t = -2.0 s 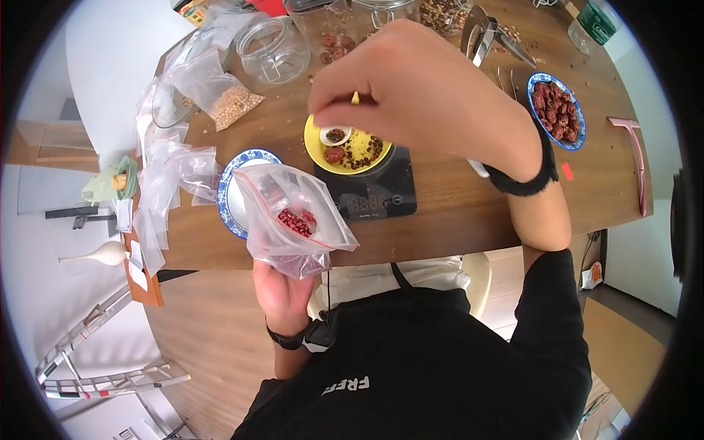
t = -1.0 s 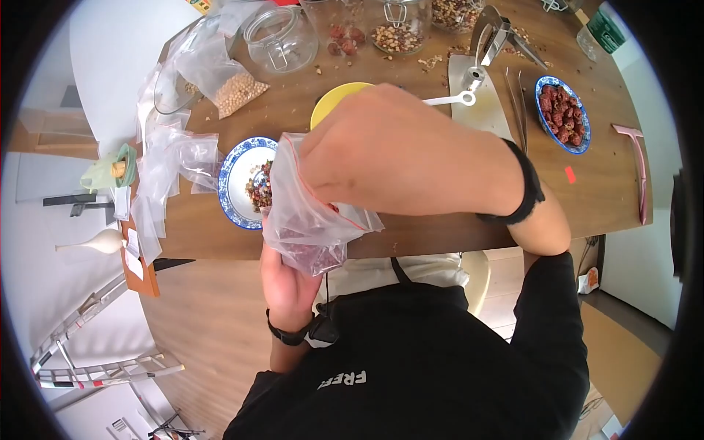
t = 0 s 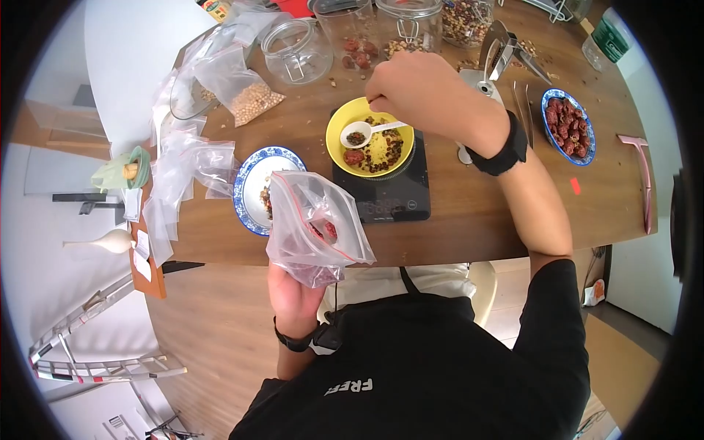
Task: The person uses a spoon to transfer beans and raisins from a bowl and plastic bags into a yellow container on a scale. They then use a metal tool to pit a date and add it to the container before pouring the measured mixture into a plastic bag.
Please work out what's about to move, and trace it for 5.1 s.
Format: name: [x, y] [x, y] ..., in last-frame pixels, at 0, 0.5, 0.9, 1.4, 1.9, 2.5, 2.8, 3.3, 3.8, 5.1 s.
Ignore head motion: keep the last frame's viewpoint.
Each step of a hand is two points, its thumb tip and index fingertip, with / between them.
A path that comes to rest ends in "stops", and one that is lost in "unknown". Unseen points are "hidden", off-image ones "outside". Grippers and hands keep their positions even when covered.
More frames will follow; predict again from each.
clear zip bag of red beans: [316, 228] [316, 138] [302, 48] [221, 100] [215, 115] stops
clear zip bag of soybeans: [242, 88] [242, 88] [242, 88] [242, 88] [239, 80] [181, 48] [259, 167] [380, 230] [389, 229] hidden
left hand: [270, 245]/[289, 213] [220, 182]/[259, 149] [165, 131]/[192, 97] [132, 177]/[131, 172] [141, 168]/[144, 163] [157, 158]/[184, 132] [214, 208]/[266, 171] [315, 220]/[354, 203] [318, 219]/[356, 201] unknown
right hand: [379, 97]/[382, 94] [324, 185]/[295, 131] [254, 61]/[281, 56] [195, 108]/[203, 93] [201, 70]/[203, 59] [124, 32]/[138, 19] [168, 208]/[165, 184] [394, 237]/[389, 232] [399, 239]/[384, 235] [378, 125]/[377, 121]

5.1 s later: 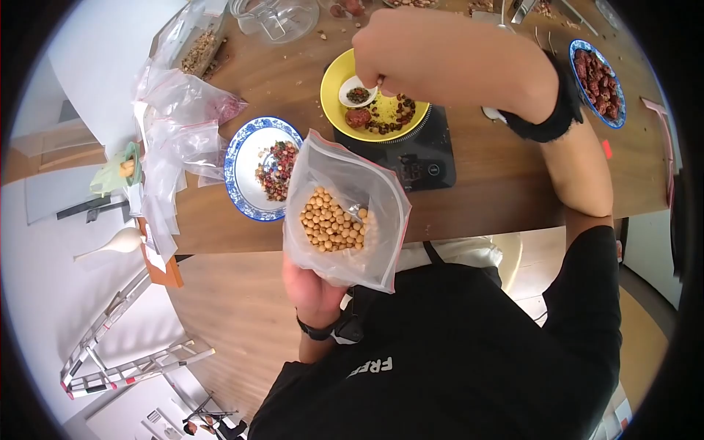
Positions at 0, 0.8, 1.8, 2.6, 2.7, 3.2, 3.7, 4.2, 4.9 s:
clear zip bag of soybeans: hidden [327, 218] [316, 166] [200, 56] [200, 62] [213, 53] stops
right hand: [385, 77]/[382, 71] [394, 65]/[410, 61] [365, 304]/[291, 187] [170, 52]/[170, 47] [175, 52]/[173, 50] [126, 33]/[130, 21] [228, 10]/[210, 4] outside unknown

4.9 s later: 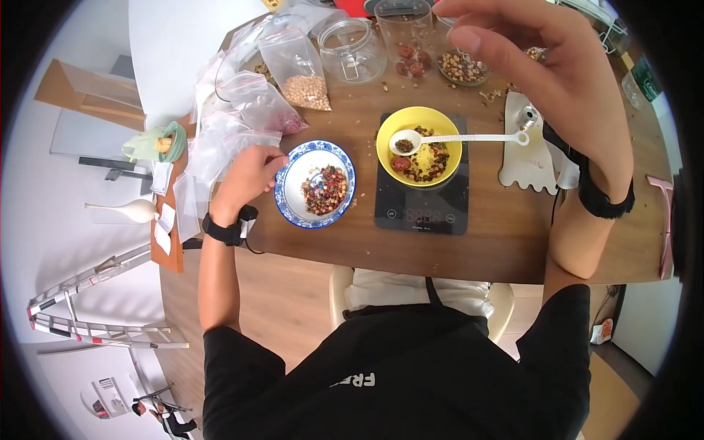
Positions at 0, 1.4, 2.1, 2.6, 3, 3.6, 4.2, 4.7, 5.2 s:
yellow bowl: [418, 146] [418, 146] [419, 146] [396, 98] [387, 110] [382, 101] [387, 103] stops
long white plastic spoon: [460, 137] [460, 137] [439, 112] [436, 23] [457, 62] [452, 57] [439, 71] [450, 48] [440, 47]
dried red date: [399, 164] [399, 164] [399, 164] [378, 126] [373, 132] [365, 128] [368, 130] [389, 100] [409, 98]
left hand: [285, 159]/[284, 165] [371, 143]/[368, 124] [388, 128]/[384, 133] [356, 72]/[362, 75] [351, 70]/[351, 72] [345, 75]/[346, 76] [349, 78]/[350, 87] [351, 80]/[357, 85] [350, 79]/[356, 85]
right hand: [453, 45]/[449, 17] [493, 127]/[497, 100] [442, 102]/[445, 92] outside/[424, 10] [471, 12]/[463, 37] [433, 24]/[429, 43] [432, 37]/[426, 52] [444, 24]/[442, 31] [438, 29]/[432, 39]

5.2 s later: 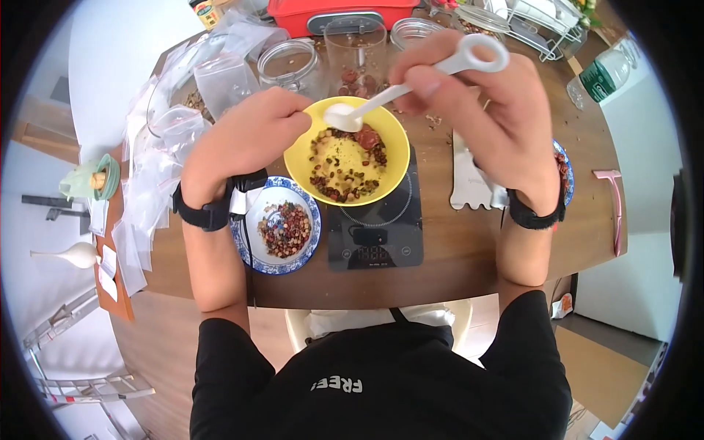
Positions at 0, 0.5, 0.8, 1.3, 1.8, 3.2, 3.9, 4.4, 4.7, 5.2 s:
long white plastic spoon: [409, 86] [399, 84] [414, 120] [402, 86] [396, 86] [393, 91] [429, 107] [422, 88] [378, 111] [403, 110]
dried red date: [366, 137] [328, 172] [336, 167] [375, 146] [325, 162] [364, 132] [366, 183] [331, 133] [328, 139] [344, 180]
right hand: [426, 78]/[414, 85] [409, 71]/[398, 80] [420, 97]/[414, 108] [415, 79]/[407, 84] [407, 87]/[398, 91] [403, 87]/[399, 93] [429, 82]/[422, 98] [429, 69]/[415, 79] [392, 96]/[383, 107] [418, 85]/[405, 104]

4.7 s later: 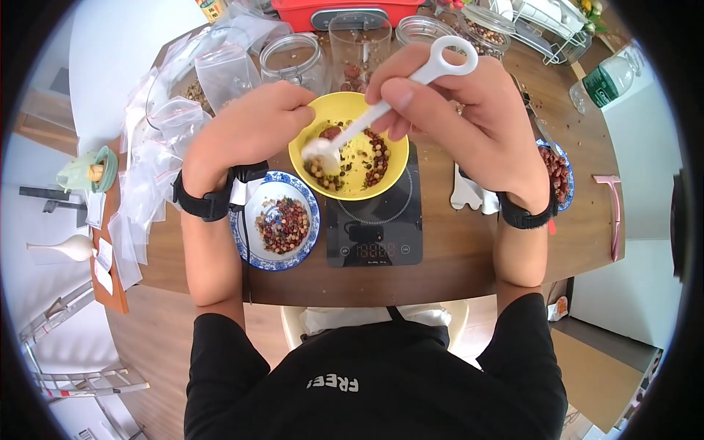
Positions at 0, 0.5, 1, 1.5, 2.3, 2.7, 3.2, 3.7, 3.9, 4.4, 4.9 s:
yellow bowl: [349, 145] [347, 141] [336, 131] [335, 133] [319, 84] [312, 67] [316, 98] [317, 105] [329, 117] [336, 119] [318, 94]
long white plastic spoon: [385, 107] [410, 106] [427, 125] [384, 73] [420, 24] [429, 14] [443, 5] outside [488, 35] [434, 71] [381, 58]
dried red date: [330, 134] [346, 177] [326, 174] [304, 147] [328, 54] [332, 36] [370, 8] hidden hidden hidden hidden
left hand: [307, 111]/[309, 116] [302, 108]/[304, 112] [290, 101]/[288, 109] [288, 102]/[290, 105] [264, 71]/[274, 81] [264, 62]/[278, 67] [267, 79]/[268, 92] [269, 84]/[273, 93] [278, 91]/[285, 92] [285, 88]/[283, 92] [261, 74]/[268, 83]
right hand: [401, 91]/[390, 102] [427, 81]/[413, 100] [465, 98]/[430, 106] [428, 19]/[399, 46] [485, 3]/[449, 6] [487, 3]/[454, 4] outside outside [583, 43]/[537, 21] [461, 65]/[438, 63] [417, 17]/[393, 36]

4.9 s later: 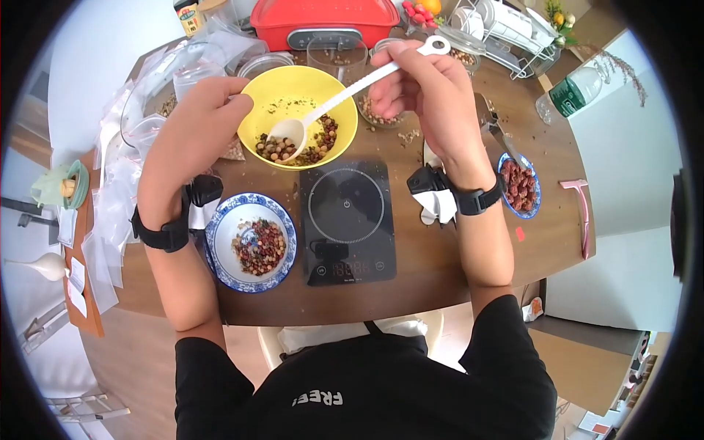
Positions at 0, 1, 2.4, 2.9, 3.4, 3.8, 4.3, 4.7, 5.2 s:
yellow bowl: [297, 118] [295, 99] [307, 135] [302, 108] [292, 94] [292, 95] [296, 103] [303, 107] [311, 124]
long white plastic spoon: [361, 85] [487, 34] [403, 121] [389, 73] [405, 58] [439, 37] [440, 62] [473, 43] [387, 102]
left hand: [243, 97]/[248, 106] [242, 90]/[260, 79] [260, 115]/[280, 97] [248, 95]/[264, 78] [239, 84]/[253, 71] [241, 86]/[257, 74] [246, 92]/[262, 79] [252, 95]/[267, 70] [262, 103]/[282, 79]
right hand: [399, 46]/[373, 64] [538, 38]/[511, 36] [415, 101]/[395, 120] [431, 39]/[401, 61] [461, 34]/[432, 42] [505, 38]/[476, 36] [447, 43]/[453, 54] [478, 42]/[471, 41] [413, 99]/[394, 87]

